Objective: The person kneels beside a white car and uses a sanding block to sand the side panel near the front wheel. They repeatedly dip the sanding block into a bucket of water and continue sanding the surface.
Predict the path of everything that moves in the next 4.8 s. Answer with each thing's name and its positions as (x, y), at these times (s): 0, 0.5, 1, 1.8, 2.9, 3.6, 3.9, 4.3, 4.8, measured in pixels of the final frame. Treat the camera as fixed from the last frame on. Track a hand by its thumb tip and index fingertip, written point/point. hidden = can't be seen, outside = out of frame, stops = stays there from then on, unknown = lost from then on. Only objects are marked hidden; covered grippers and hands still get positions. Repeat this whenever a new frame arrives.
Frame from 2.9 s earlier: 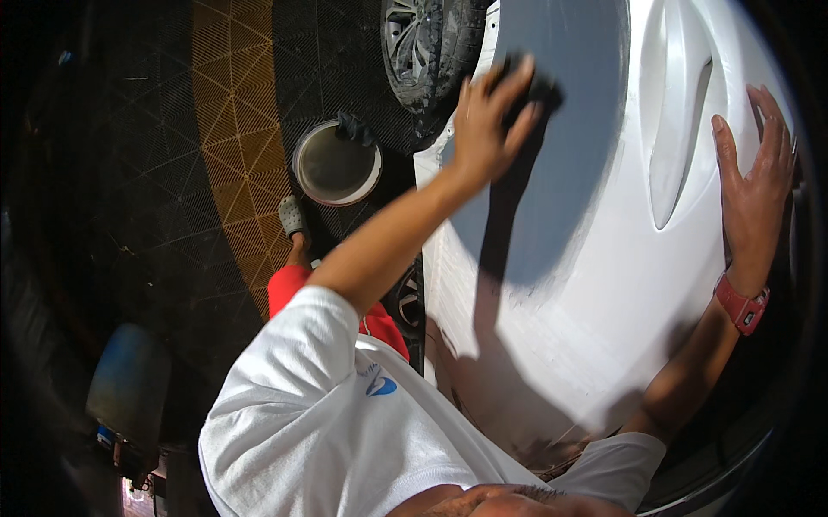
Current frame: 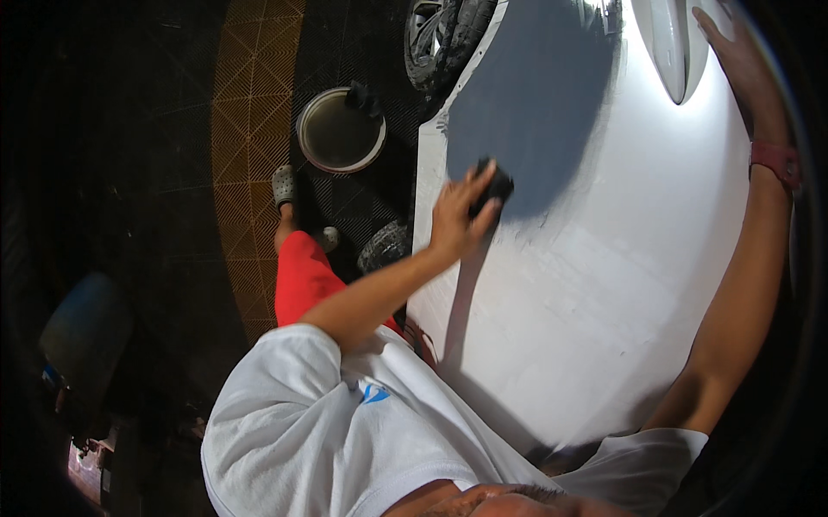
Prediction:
black sanding block: (488, 189) (531, 108) (560, 3) (571, 83) (464, 74) (333, 202) (360, 293) (361, 332) (302, 284)
curled olive-backed sandpaper sheet: hidden hidden hidden hidden (451, 78) (349, 224) (385, 317) (383, 343) (387, 328)
left hand: (498, 194)/(490, 155) (535, 126)/(535, 81) (571, 48)/(559, 4) (581, 92)/(582, 44) (488, 67)/(505, 43) (341, 195)/(363, 137) (377, 306)/(400, 228) (378, 348)/(409, 274) (294, 257)/(370, 244)

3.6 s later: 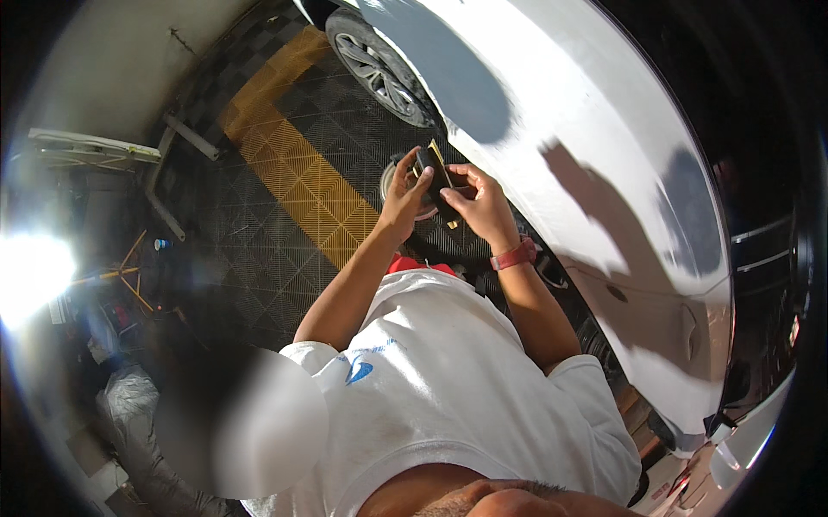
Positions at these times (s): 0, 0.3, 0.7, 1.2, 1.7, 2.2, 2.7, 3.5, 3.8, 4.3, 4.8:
black sanding block: (430, 178) (477, 207) (491, 221) (443, 212) (338, 198) (313, 190) (333, 180) (324, 181) (324, 184) (304, 204) (300, 203)
curled olive-backed sandpaper sheet: (444, 181) (499, 210) (509, 221) (495, 202) (448, 175) hidden hidden hidden hidden hidden hidden
black and yellow sandpaper sheet: hidden hidden hidden (446, 211) (339, 198) (314, 189) (331, 180) (332, 179) (328, 181) (305, 174) (309, 175)
left hand: (429, 170)/(418, 151) (484, 199)/(466, 167) (500, 215)/(482, 174) (426, 191)/(452, 172) (306, 183)/(334, 155) (289, 169)/(313, 149) (308, 161)/(335, 148) (292, 161)/(325, 138) (293, 164)/(326, 142) (272, 179)/(323, 160) (284, 180)/(315, 155)
right hand: (445, 191)/(448, 169) (507, 209)/(497, 200) (521, 216)/(510, 212) (521, 199)/(512, 191) (458, 168)/(460, 159) (342, 167)/(349, 148) (331, 167)/(338, 141) (343, 162)/(346, 138) (343, 158)/(340, 153) (310, 205)/(300, 187) (303, 237)/(269, 224)

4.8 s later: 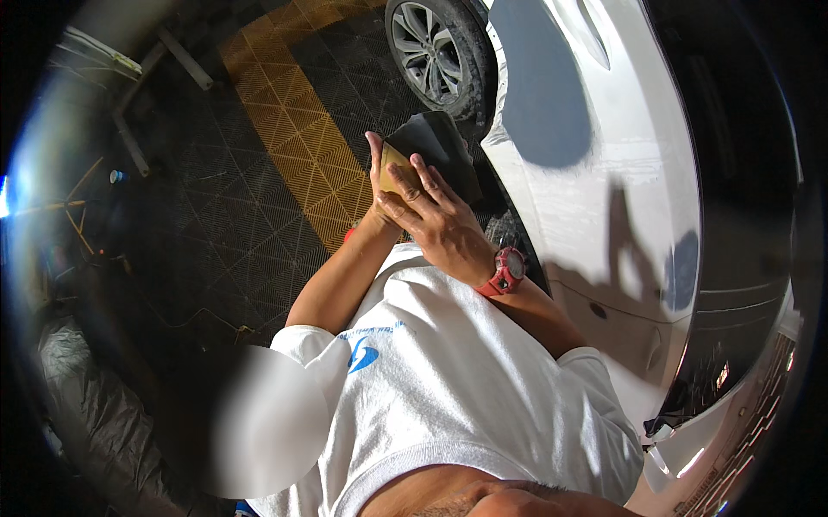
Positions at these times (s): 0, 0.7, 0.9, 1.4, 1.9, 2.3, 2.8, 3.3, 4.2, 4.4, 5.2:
black sanding block: (403, 175) (391, 170) (387, 169) (404, 145) (385, 141) (390, 144) (398, 142) (410, 146) (453, 185) (439, 213) (403, 194)
black and yellow sandpaper sheet: (428, 150) (404, 164) (421, 156) (435, 152) (490, 147) (440, 152) (448, 156) (489, 154) (458, 182) (440, 213) hidden
yellow-backed sandpaper sheet: hidden hidden hidden (423, 142) (419, 134) (426, 103) hidden hidden hidden hidden hidden
left hand: (369, 140)/(424, 127) (352, 132)/(427, 121) (363, 131)/(421, 126) (412, 128)/(422, 125) (410, 142)/(405, 129) (405, 133)/(423, 136) (428, 162)/(427, 148) (429, 144)/(428, 135) (453, 178)/(470, 192) (435, 197)/(446, 206) (403, 183)/(404, 194)
right hand: (416, 217)/(381, 194) (436, 160)/(430, 128) (458, 145)/(455, 117) (411, 182)/(431, 152) (489, 143)/(485, 141) (458, 139)/(455, 126) (465, 145)/(464, 132) (483, 163)/(483, 153) (464, 212)/(462, 188) (456, 199)/(448, 205) (441, 170)/(440, 167)

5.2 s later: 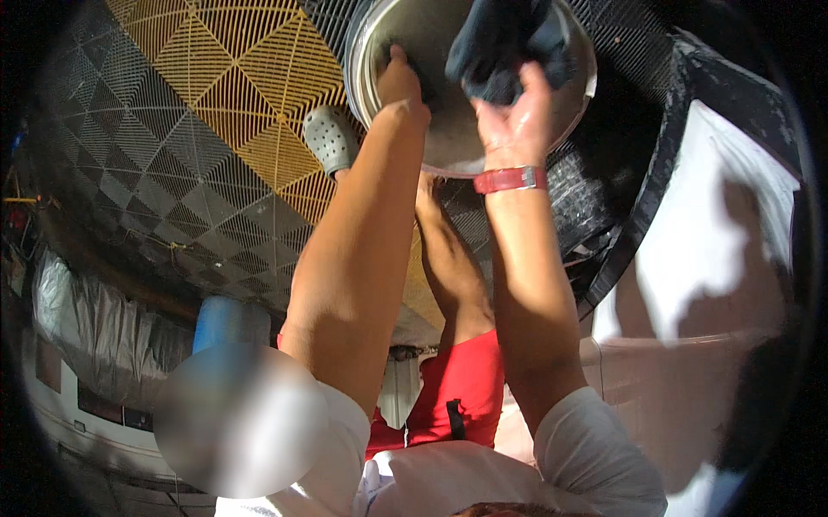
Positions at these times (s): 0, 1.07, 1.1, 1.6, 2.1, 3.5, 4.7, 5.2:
black sanding block: (392, 65) outside hidden hidden hidden hidden hidden hidden
left hand: (394, 44)/(398, 62) (729, 183)/outside unknown

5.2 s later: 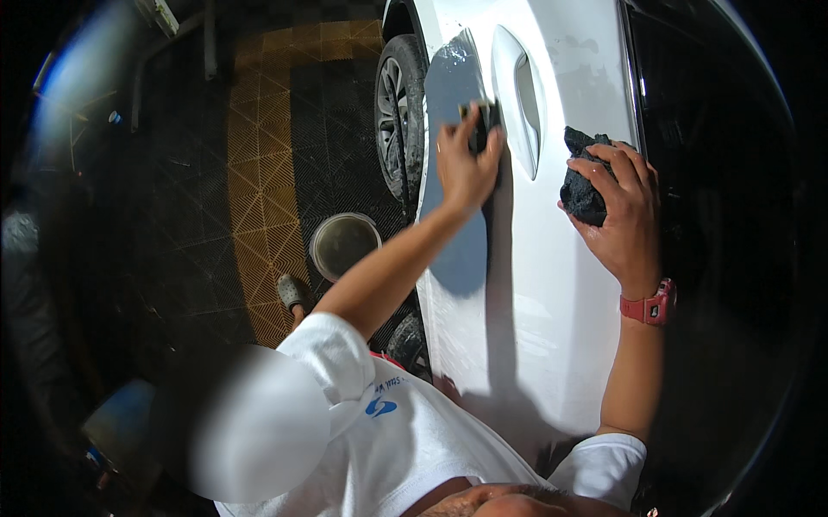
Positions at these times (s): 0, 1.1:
black sanding block: (479, 127) (455, 33)
black and yellow sandpaper sheet: (479, 127) (455, 33)
left hand: (498, 136)/(473, 115) (470, 40)/(446, 33)

